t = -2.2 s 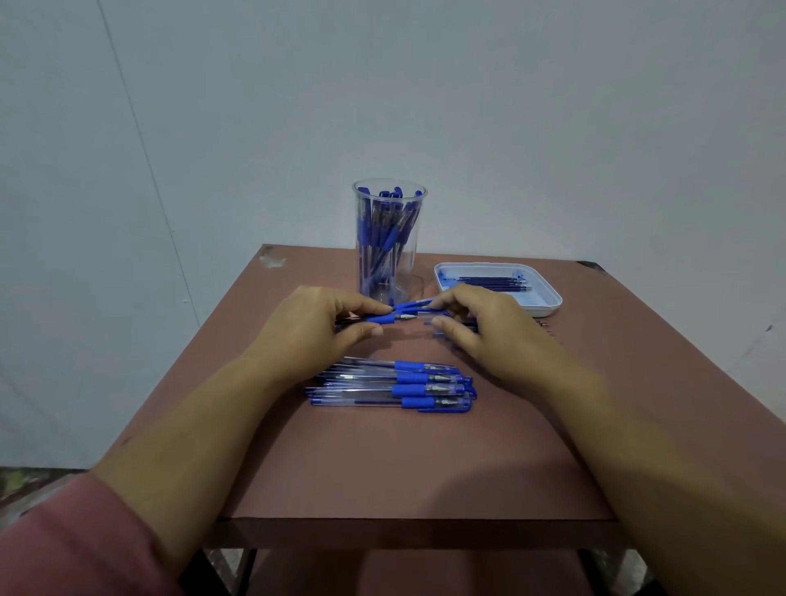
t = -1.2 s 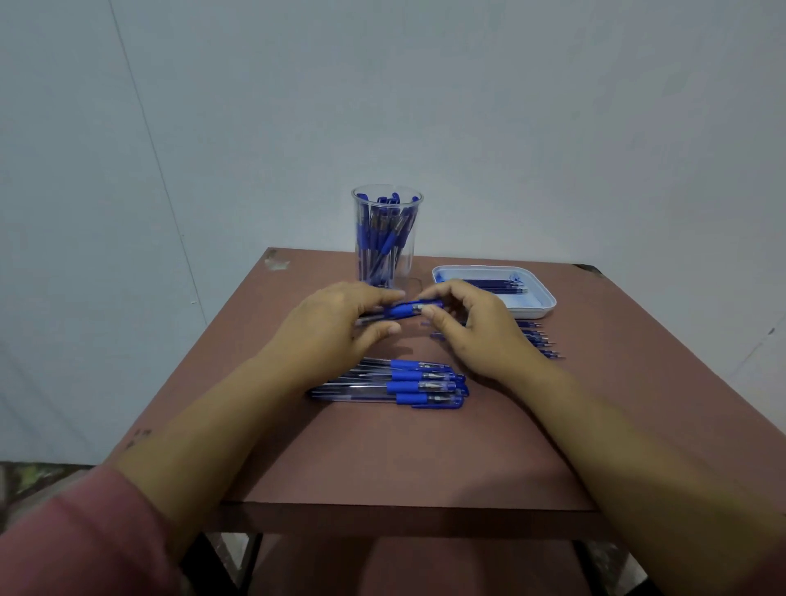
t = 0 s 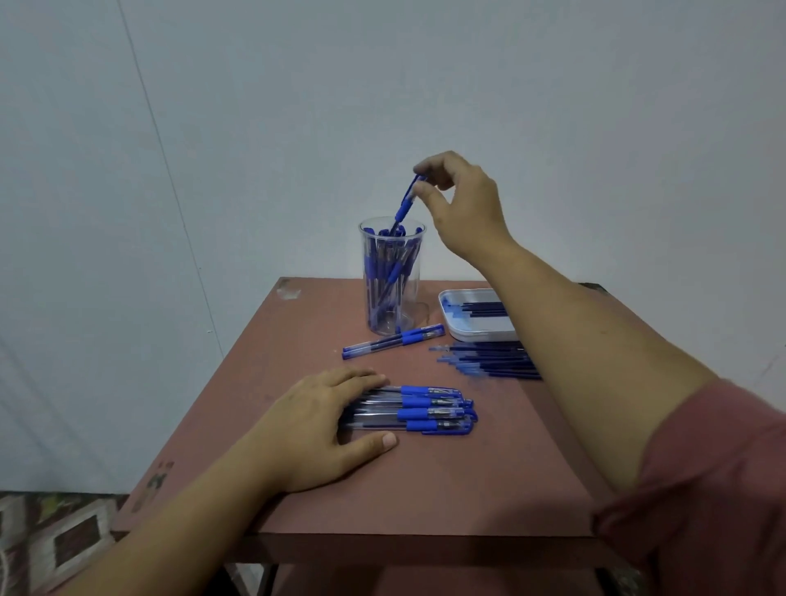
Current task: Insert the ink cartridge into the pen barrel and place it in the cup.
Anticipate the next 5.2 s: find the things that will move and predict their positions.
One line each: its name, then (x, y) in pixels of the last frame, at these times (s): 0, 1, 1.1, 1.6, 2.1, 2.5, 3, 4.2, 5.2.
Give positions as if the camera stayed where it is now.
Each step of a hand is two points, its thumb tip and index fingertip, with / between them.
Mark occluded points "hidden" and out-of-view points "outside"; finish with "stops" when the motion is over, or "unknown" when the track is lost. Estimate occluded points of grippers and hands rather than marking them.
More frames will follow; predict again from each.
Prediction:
blue gel pen with clear barrel: (393, 342) (387, 345) (385, 346) (389, 350) (394, 346) (393, 353) (383, 350) stops
pen cap with blue clip: (432, 331) (428, 339) (428, 338) (428, 334) (434, 340) (432, 346) (429, 358) (424, 378) (424, 378)
left hand: (393, 435)/(391, 368) (392, 432)/(390, 369) (392, 432)/(390, 369) (385, 371)/(379, 330) (397, 355)/(414, 333) (389, 356)/(424, 336) (392, 355)/(413, 334) (384, 361)/(403, 339) (386, 360)/(403, 338)
right hand: (418, 185)/(416, 174) (420, 332)/(411, 321) (417, 333)/(410, 326) (420, 332)/(416, 331) (428, 342)/(424, 336) (427, 345)/(420, 341) (430, 362)/(430, 356) (415, 354)/(413, 345) (415, 349)/(412, 350)

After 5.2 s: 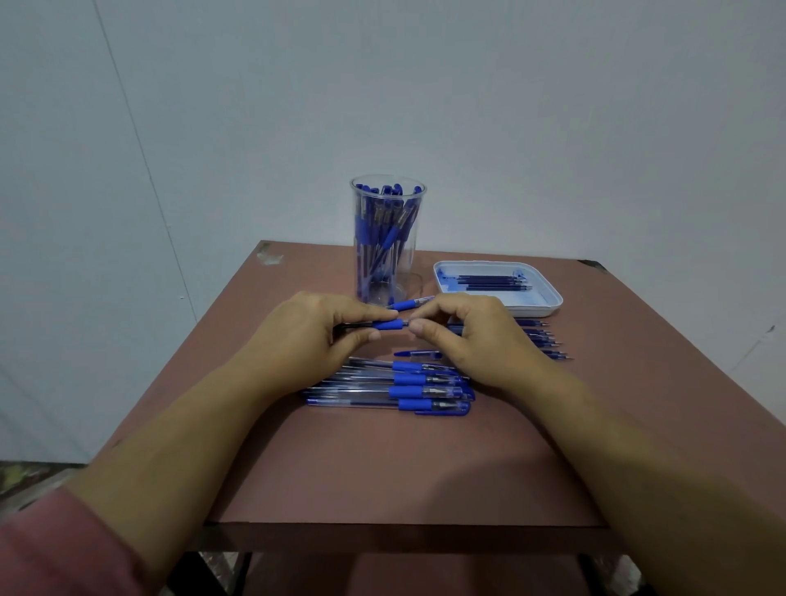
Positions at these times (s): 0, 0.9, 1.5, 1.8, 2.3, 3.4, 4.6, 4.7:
blue gel pen with clear barrel: (373, 326) (371, 318) (365, 316) (371, 320) (371, 323) (361, 319) stops
small metal pen tip cone: (410, 323) (417, 314) (421, 344) stops
blue ink cartridge: hidden (404, 315) (401, 313) (411, 317) (423, 321) (473, 323) hidden hidden
left hand: (377, 334)/(398, 309) (370, 325)/(388, 301) (364, 323)/(382, 299) (371, 329)/(391, 303) (374, 332)/(396, 306) (365, 327)/(386, 302) stops
right hand: (410, 322)/(407, 323) (417, 318)/(413, 309) (430, 316)/(418, 311) (418, 319)/(409, 310) (436, 324)/(424, 315) (484, 321)/(473, 313) (470, 284)/(469, 284) (458, 282)/(456, 283)

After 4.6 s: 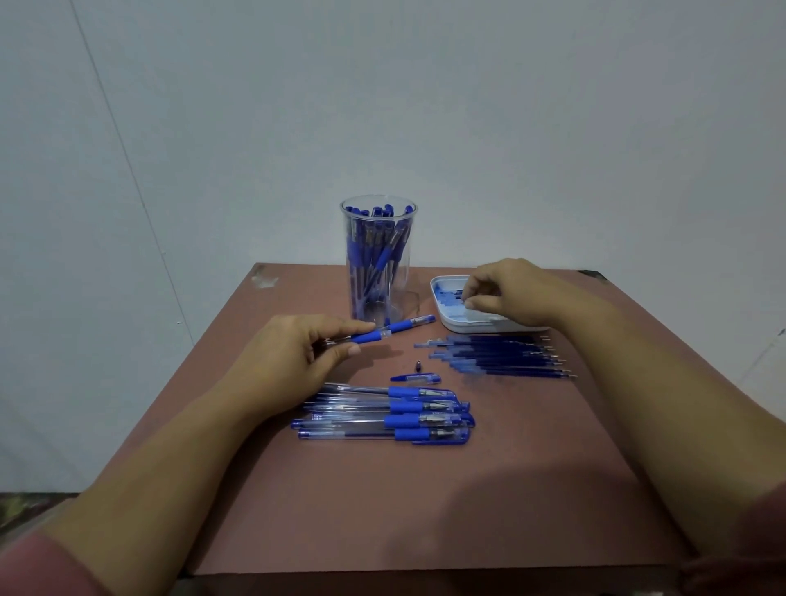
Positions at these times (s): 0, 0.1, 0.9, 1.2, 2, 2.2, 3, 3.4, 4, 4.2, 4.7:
small metal pen tip cone: (418, 367) (418, 367) (418, 367) (418, 367) (418, 367) (418, 367) (418, 367) (418, 367) (424, 338) (407, 346) (403, 345)
blue ink cartridge: (473, 302) (475, 294) (454, 334) (452, 343) (426, 347) (421, 344) (401, 346) (398, 343) (400, 342) hidden hidden
left hand: (357, 347)/(375, 323) (357, 348)/(376, 322) (361, 344)/(378, 321) (366, 357)/(388, 333) stops
right hand: (467, 302)/(466, 302) (454, 302)/(452, 303) (428, 337)/(422, 331) (429, 343)/(424, 344) (425, 352)/(413, 344) (437, 350)/(429, 330) (417, 348)/(399, 336) (420, 358)/(402, 344) (427, 341)/(421, 338) (411, 349)/(405, 341) (398, 354)/(397, 335)

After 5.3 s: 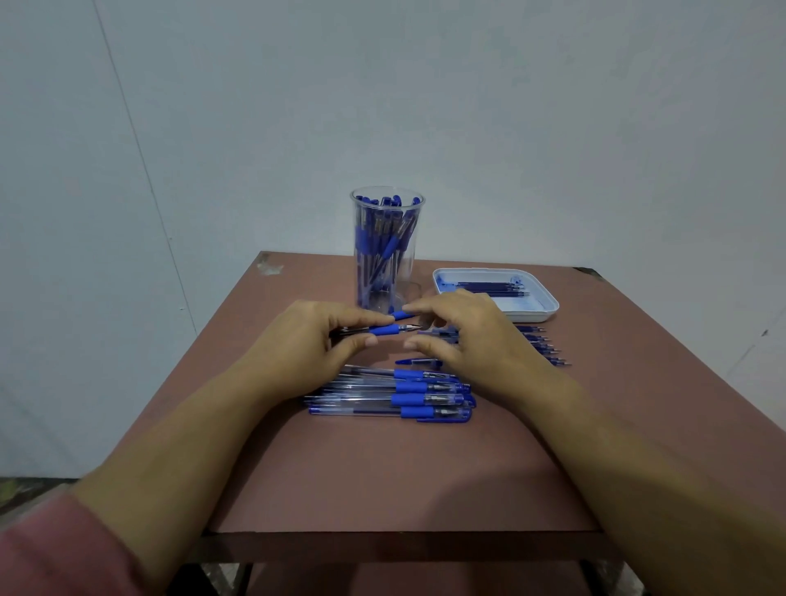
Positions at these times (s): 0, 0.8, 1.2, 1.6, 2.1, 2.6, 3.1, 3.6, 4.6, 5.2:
blue gel pen with clear barrel: (370, 331) (372, 332) (384, 329) (377, 321) (379, 325) (380, 325) (389, 326) (444, 248) (397, 241) hidden
pen cap with blue clip: (419, 361) (419, 361) (419, 361) (417, 360) (440, 318) (442, 314) (429, 323) (497, 223) hidden hidden
left hand: (376, 338)/(395, 315) (380, 338)/(401, 317) (378, 329)/(397, 312) (370, 319)/(381, 306) (379, 326)/(395, 308) (382, 330)/(400, 309) (383, 328)/(397, 309) (401, 414)/(384, 343) stops
right hand: (405, 335)/(402, 312) (408, 334)/(408, 324) (408, 324)/(410, 330) (422, 358)/(415, 351) (438, 325)/(433, 317) (441, 320)/(436, 312) (417, 324)/(411, 319) (491, 225)/(505, 204) (395, 206)/(396, 202) (414, 236)/(418, 224)

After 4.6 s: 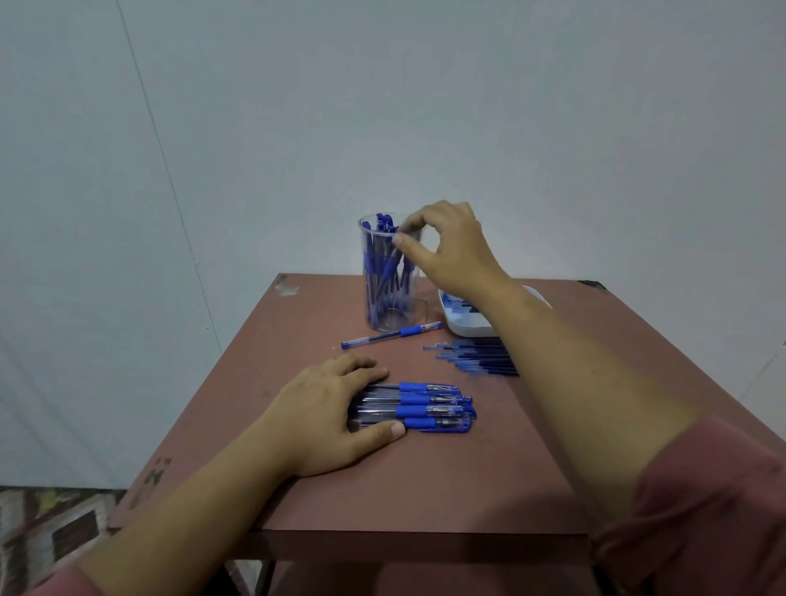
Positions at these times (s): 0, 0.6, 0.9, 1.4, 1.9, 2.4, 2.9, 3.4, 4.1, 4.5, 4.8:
blue gel pen with clear barrel: (392, 334) (392, 334) (391, 334) (395, 319) (402, 343) (398, 350) (387, 358) stops
pen cap with blue clip: (430, 327) (430, 327) (429, 326) (442, 320) (438, 339) (435, 346) (444, 347) (427, 378) stops
left hand: (400, 422)/(391, 363) (400, 422)/(392, 363) (399, 421)/(393, 362) (401, 424)/(393, 365) (405, 355)/(410, 324) (398, 355)/(418, 336) (388, 364)/(407, 344) (391, 366)/(401, 343) (397, 363)/(407, 343) (398, 356)/(403, 338) (396, 358)/(402, 338)
right hand: (397, 233)/(399, 229) (416, 260)/(420, 248) (417, 326)/(413, 312) (435, 314)/(433, 318) (428, 344)/(432, 335) (421, 348)/(419, 343) (438, 353)/(446, 344) (429, 353)/(423, 351) (414, 354)/(410, 352) (414, 354)/(410, 350) (417, 341)/(417, 356)

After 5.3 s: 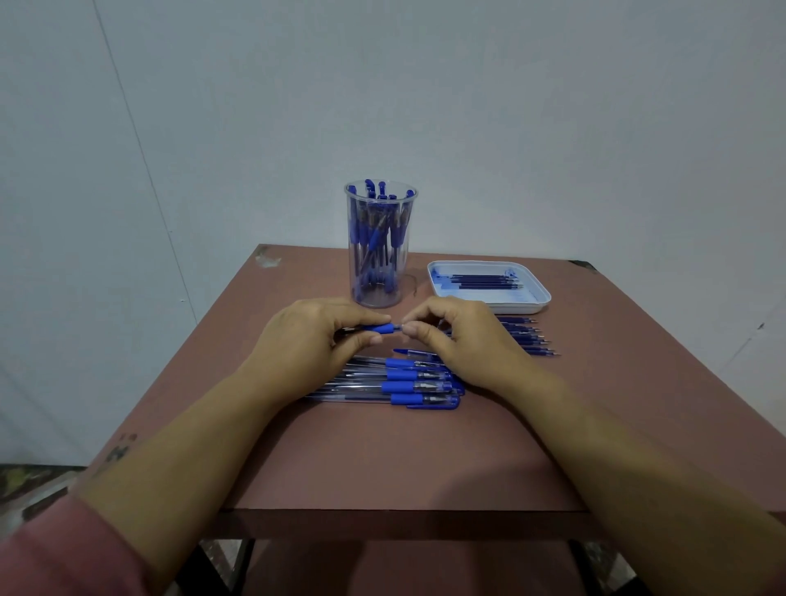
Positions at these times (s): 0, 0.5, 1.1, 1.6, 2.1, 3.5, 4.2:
small metal pen tip cone: (404, 327) (421, 332) (413, 344) stops
blue ink cartridge: hidden (396, 321) (399, 324) (408, 325) (409, 328) (463, 321) hidden
right hand: (402, 326)/(399, 328) (421, 326)/(413, 327) (406, 322)/(399, 309) (415, 325)/(404, 309) (410, 333)/(398, 321) (472, 308)/(464, 303) (477, 292)/(471, 287)

